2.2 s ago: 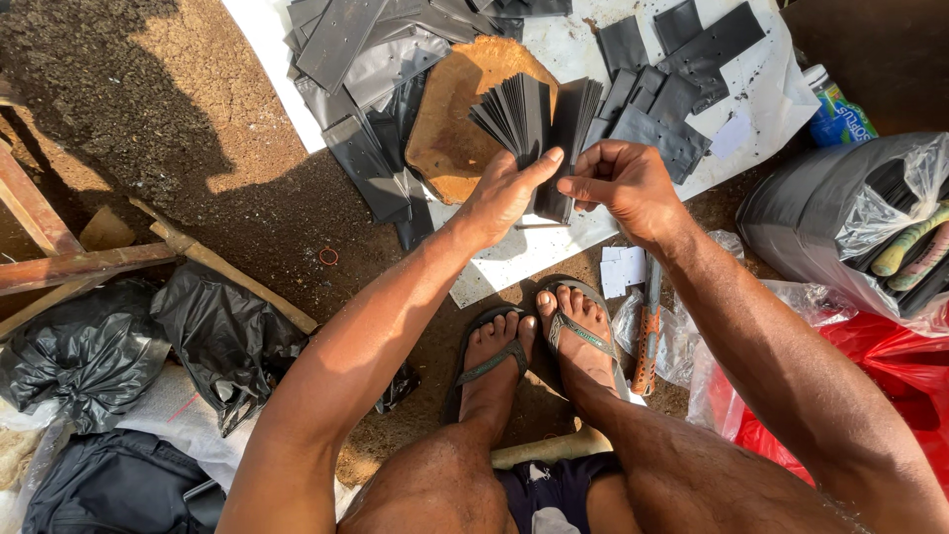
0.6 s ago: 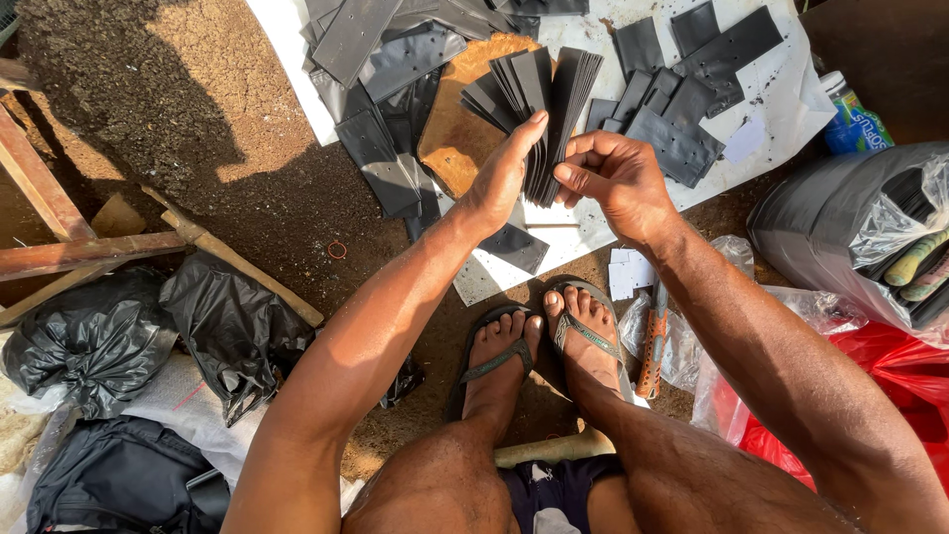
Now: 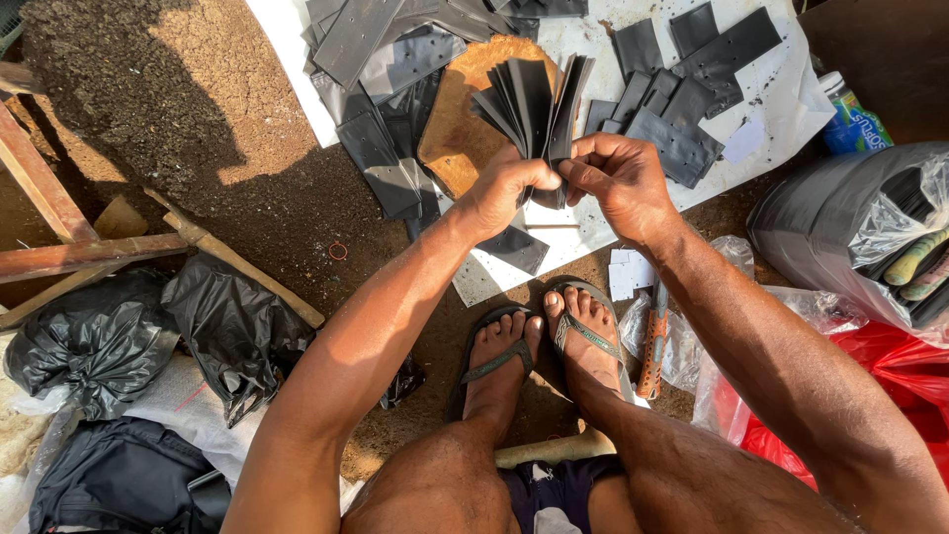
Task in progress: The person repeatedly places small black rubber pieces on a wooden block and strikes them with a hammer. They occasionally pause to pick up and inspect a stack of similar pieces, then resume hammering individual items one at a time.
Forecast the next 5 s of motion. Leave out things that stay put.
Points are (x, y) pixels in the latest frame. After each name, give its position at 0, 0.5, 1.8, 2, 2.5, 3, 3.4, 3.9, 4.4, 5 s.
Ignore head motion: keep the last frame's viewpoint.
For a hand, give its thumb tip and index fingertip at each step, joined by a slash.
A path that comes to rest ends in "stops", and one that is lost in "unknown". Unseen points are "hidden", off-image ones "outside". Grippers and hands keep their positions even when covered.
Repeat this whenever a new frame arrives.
stack of black rectangular pieces: (516, 110) (516, 107) (466, 111) (484, 117) (498, 152) (504, 153) (509, 152) (509, 145) (494, 148) (489, 144)
stack of black rectangular pieces: (564, 126) (564, 125) (563, 236) stops
left hand: (547, 174)/(562, 189) (547, 160)/(561, 182) (489, 119)/(519, 122) (514, 125)/(529, 166) (497, 175)/(444, 119) (463, 177)/(469, 133) (461, 177)/(471, 149) (469, 155)/(469, 138) (458, 152)/(446, 130) (452, 151)/(441, 127)
right hand: (565, 168)/(561, 162) (564, 168)/(561, 164) (576, 227)/(573, 195) (524, 214)/(534, 174) (550, 164)/(549, 166) (566, 159)/(555, 148) (561, 163)/(560, 143) (564, 146)/(561, 143) (555, 140)/(565, 132) (538, 244)/(545, 239)

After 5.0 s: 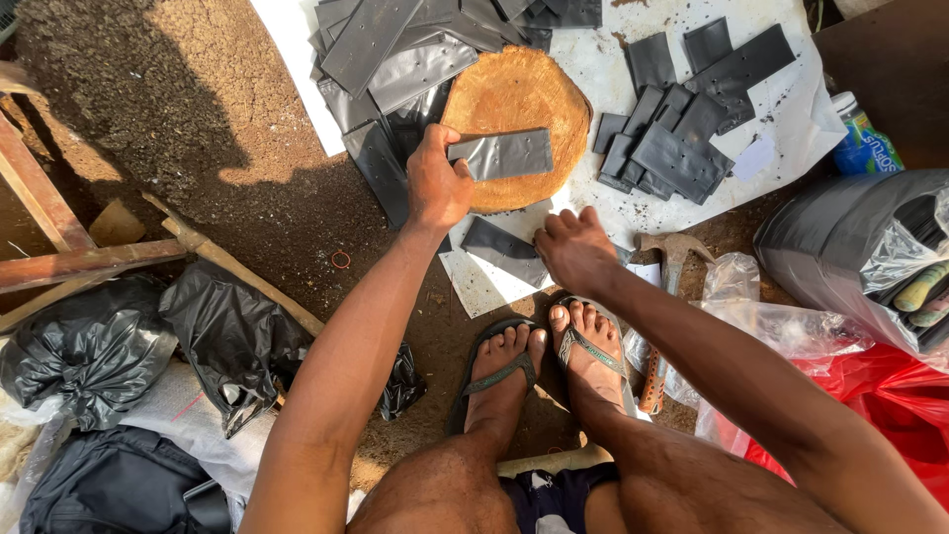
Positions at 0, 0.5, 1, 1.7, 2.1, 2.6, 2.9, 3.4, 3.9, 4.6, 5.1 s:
thin metal punch: hidden hidden (585, 141) hidden hidden hidden hidden (592, 132) (571, 127) (559, 126) (552, 133)
stack of black rectangular pieces: (500, 154) (502, 153) (503, 154) (516, 143) (514, 139) (513, 143) (506, 149) stops
left hand: (462, 161)/(452, 136) (464, 161)/(455, 140) (467, 161)/(456, 140) (470, 150)/(471, 137) (468, 156)/(472, 135) (471, 154)/(465, 131) (467, 155)/(455, 131) (466, 154)/(453, 130) (468, 152)/(453, 131) (467, 153)/(452, 131) (459, 144)/(448, 119)
right hand: (544, 255)/(551, 250) (531, 249)/(534, 249) (617, 137)/(616, 137) (569, 150)/(569, 138) (566, 146)/(567, 138) (563, 144)/(567, 151) (564, 151)/(571, 148) (586, 139)/(586, 126) (561, 138)/(558, 136) (549, 139)/(549, 138) (541, 146)/(542, 143)

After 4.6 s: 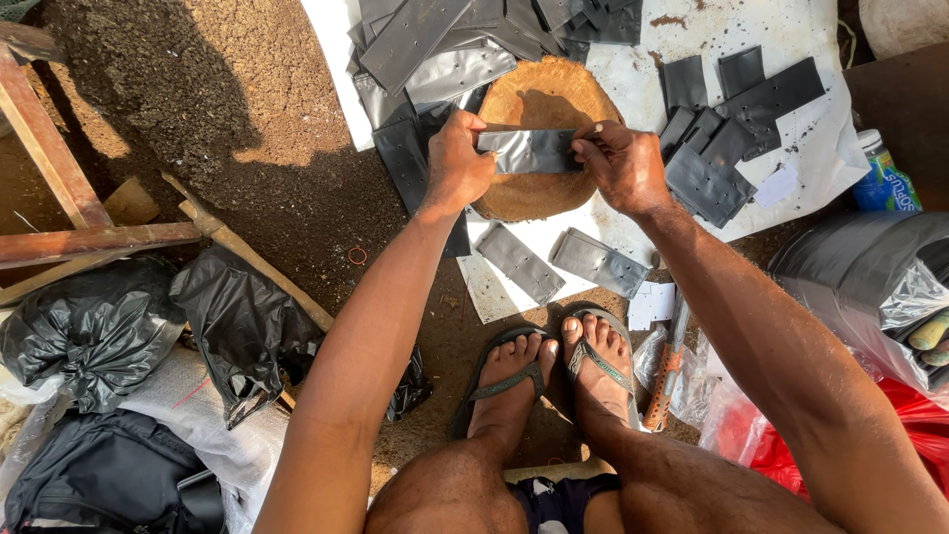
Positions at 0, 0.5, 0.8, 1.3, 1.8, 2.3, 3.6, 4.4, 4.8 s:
claw hammer with orange grip: (676, 338) (676, 338) (676, 338) (676, 338) (676, 344) (673, 342) (638, 226) (672, 309) (658, 310)
thin metal punch: (589, 131) (581, 137) (577, 140) (563, 141) (557, 136) (552, 137) (554, 145) (496, 106) (529, 106)
stack of black rectangular pieces: (528, 151) (527, 150) (492, 150) (518, 149) (518, 149) (518, 149) (518, 149) (525, 141) (541, 176)
left hand: (493, 152)/(480, 128) (487, 142)/(478, 116) (572, 154)/(571, 128) (565, 138)/(561, 130) (555, 132)/(553, 130) (552, 133)/(548, 133) (553, 155)/(562, 140) (510, 112)/(519, 112) (537, 118)/(549, 125)
right hand: (578, 143)/(577, 142) (569, 150)/(570, 147) (574, 151)/(569, 138) (645, 208)/(653, 212) (663, 311)/(700, 303) (664, 313)/(692, 307) (603, 187)/(623, 164) (630, 257)/(646, 277) (608, 206)/(620, 178)

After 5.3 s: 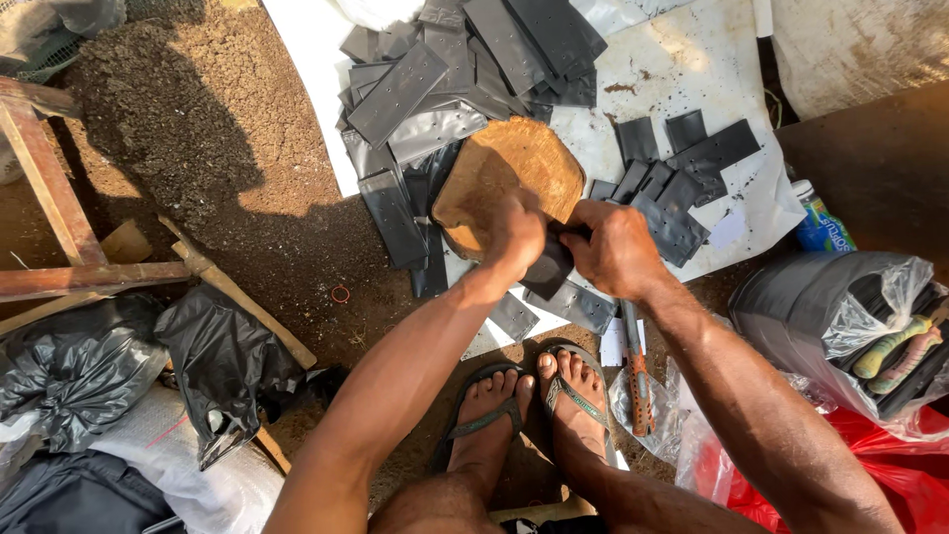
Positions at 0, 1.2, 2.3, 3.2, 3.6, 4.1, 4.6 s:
thin metal punch: hidden hidden hidden hidden hidden (503, 164) (531, 172)
stack of black rectangular pieces: (575, 304) (569, 297) (506, 191) (512, 194) stops
left hand: (531, 194)/(537, 200) (538, 297)/(562, 278) (449, 177)/(448, 165) (468, 222)/(463, 176) (470, 213)/(452, 171) (514, 172)/(517, 163) (539, 175)/(541, 165)
right hand: (563, 241)/(570, 229) (609, 316)/(596, 306) (578, 222)/(582, 204) (568, 219)/(559, 168) (556, 217)/(567, 158) (559, 238)/(548, 197) (558, 237)/(550, 201)

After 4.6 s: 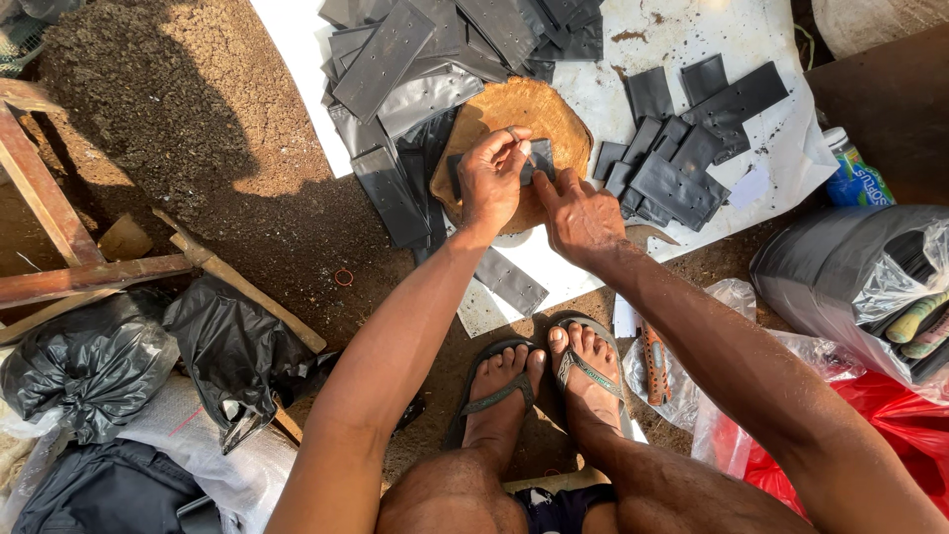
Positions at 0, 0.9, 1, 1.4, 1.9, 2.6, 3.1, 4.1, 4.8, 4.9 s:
claw hammer with orange grip: (649, 320) (649, 320) (649, 320) (649, 320) (661, 312) (645, 194) (617, 206) (628, 317) stops
thin metal punch: (519, 141) (529, 147) (531, 148) (537, 152) (533, 151) (537, 152) (540, 150) (546, 152) hidden hidden
stack of black rectangular pieces: (504, 166) (501, 166) (501, 166) (494, 168) (494, 168) (494, 168) (494, 168) (545, 207) (487, 59) hidden
left hand: (528, 144)/(528, 132) (532, 146)/(534, 134) (535, 146)/(536, 137) (537, 150)/(536, 146) (534, 152)/(533, 146) (535, 160)/(538, 153) (537, 163)/(541, 154) (550, 160)/(558, 164) (425, 166)/(418, 164) (452, 190)/(453, 195)
right hand: (553, 208)/(542, 171) (550, 213)/(539, 169) (550, 212)/(538, 170) (614, 218)/(616, 200) (641, 287)/(649, 285) (631, 180)/(642, 158) (593, 196)/(614, 188) (558, 219)/(566, 184) (575, 83)/(596, 63) (570, 150)/(578, 156)

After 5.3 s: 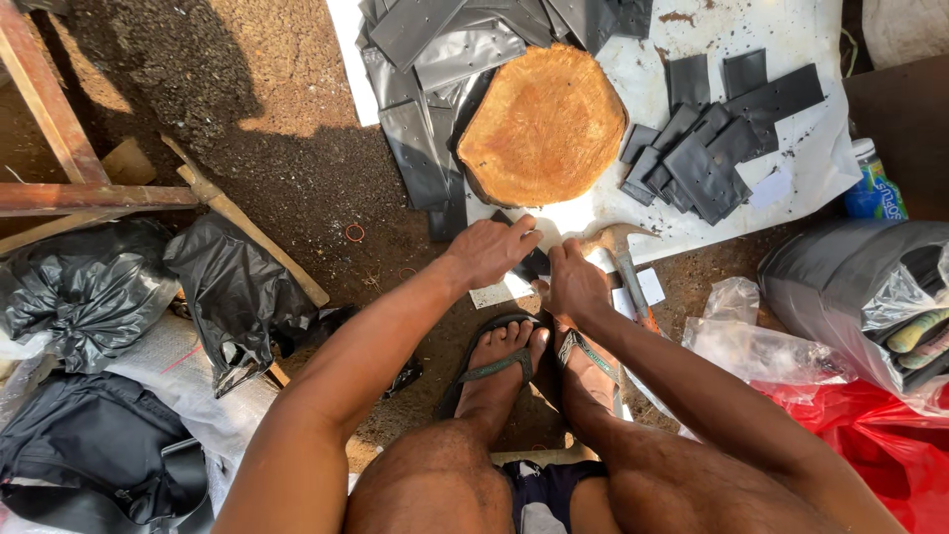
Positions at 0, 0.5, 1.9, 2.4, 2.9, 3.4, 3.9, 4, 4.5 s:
claw hammer with orange grip: (636, 297) (636, 297) (636, 297) (636, 297) (636, 297) (647, 298) (673, 281) (678, 252) (719, 156)
stack of black rectangular pieces: (526, 257) (530, 268) (548, 135) (548, 136) (544, 139) (535, 141) stops
left hand: (513, 249)/(528, 233) (504, 246)/(509, 239) (587, 114)/(590, 104) (580, 115)/(588, 101) (586, 116)/(590, 109) (585, 125)/(592, 113) (578, 130)/(586, 117) stops
right hand: (540, 290)/(557, 260) (543, 287)/(552, 269) (600, 198)/(598, 146) (600, 199)/(599, 147) (601, 209)/(608, 154) (618, 281)/(643, 282) (641, 257)/(644, 254) (648, 226)/(655, 230) (676, 148)/(687, 149)

